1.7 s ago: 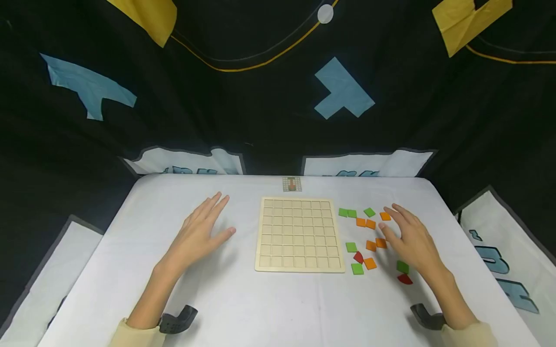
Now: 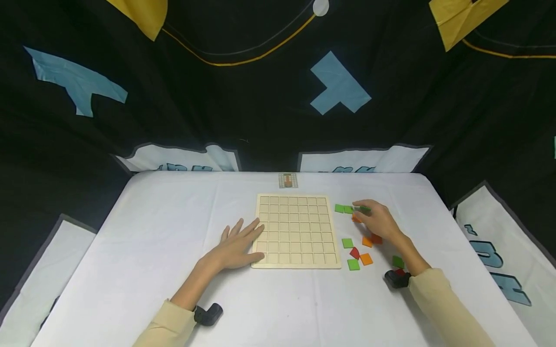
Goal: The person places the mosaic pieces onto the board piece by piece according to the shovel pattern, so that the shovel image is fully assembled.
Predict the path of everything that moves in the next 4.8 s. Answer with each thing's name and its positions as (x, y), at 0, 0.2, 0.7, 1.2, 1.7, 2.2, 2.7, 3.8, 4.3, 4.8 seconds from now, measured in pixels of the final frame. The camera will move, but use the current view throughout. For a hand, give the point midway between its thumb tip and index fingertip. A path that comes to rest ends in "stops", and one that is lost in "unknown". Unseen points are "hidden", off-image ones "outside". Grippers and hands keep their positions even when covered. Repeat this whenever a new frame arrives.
green square tile: (339, 208) (339, 208) (339, 208) (331, 202) (311, 199) (304, 199) stops
right hand: (346, 208) (341, 209) (332, 207) (324, 201) (304, 197) (297, 198) (297, 199) (302, 198) (332, 200) (344, 207)

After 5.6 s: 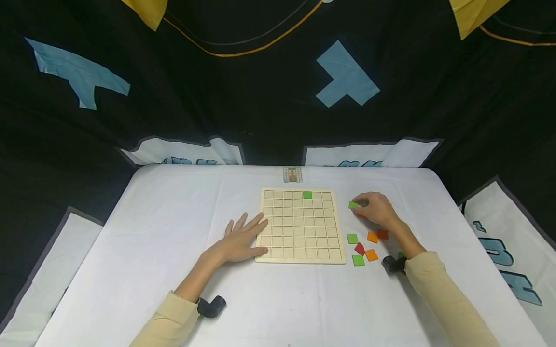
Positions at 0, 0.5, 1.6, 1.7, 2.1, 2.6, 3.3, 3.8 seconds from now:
green square tile: (354, 205) (339, 196) (302, 192) (301, 192) stops
right hand: (346, 204) (331, 196) (294, 192) (293, 192) (290, 194) (289, 194) (293, 193) (320, 188)

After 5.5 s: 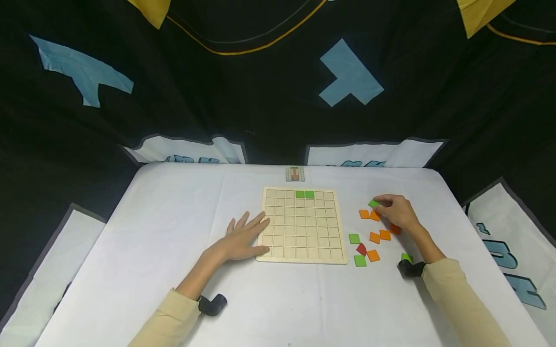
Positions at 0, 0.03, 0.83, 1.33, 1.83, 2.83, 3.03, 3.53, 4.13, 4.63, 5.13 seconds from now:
green square tile: (374, 204) (374, 204) (353, 188) (328, 183) (304, 189) (291, 194) stops
right hand: (367, 203) (367, 203) (346, 187) (321, 183) (297, 189) (284, 192) (283, 193) (284, 193) (308, 188) (351, 193) (386, 205)

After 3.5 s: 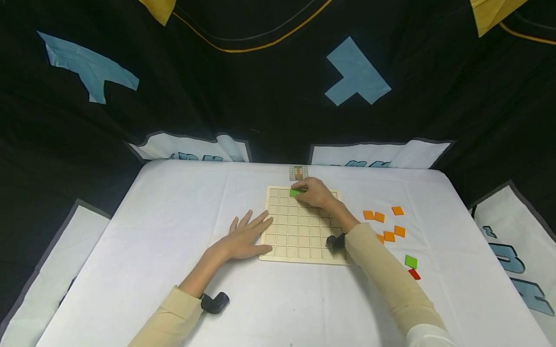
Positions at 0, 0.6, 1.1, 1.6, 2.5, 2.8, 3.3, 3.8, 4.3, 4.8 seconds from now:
orange square tile: (398, 210) (398, 210) (398, 210) (398, 210) (397, 211) (398, 212) (379, 200) (340, 191) (311, 198) (305, 200)
right hand: (287, 192) (312, 188) (355, 193) (391, 206) (391, 210) (390, 211) (372, 200) (334, 191) (304, 196) (299, 200)

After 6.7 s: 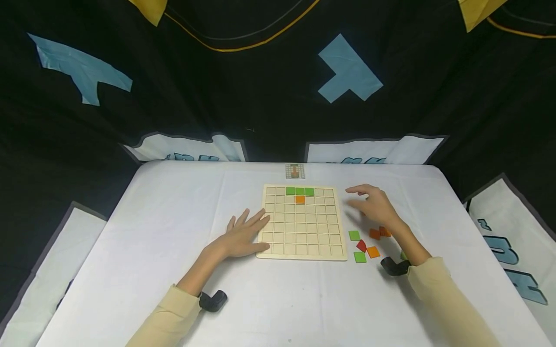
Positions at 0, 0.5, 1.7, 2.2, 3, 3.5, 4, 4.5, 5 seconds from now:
orange square tile: (364, 211) (364, 211) (358, 209) (329, 201) (301, 208) stops
right hand: (340, 196) (358, 210) (352, 208) (323, 200) (295, 207) (294, 207) (294, 207) (316, 203) (350, 204)

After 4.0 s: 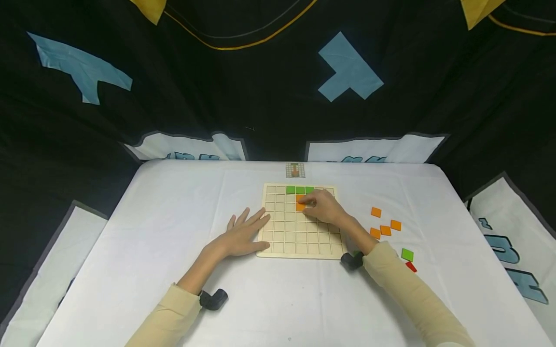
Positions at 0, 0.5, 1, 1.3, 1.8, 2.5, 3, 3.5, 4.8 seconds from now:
orange square tile: (376, 212) (376, 212) (376, 212) (376, 212) (377, 212) (362, 205) (334, 201) (312, 210) (301, 216)
right hand: (294, 206) (316, 202) (350, 203) (365, 207) (369, 213) (355, 206) (327, 201) (305, 210) (295, 216)

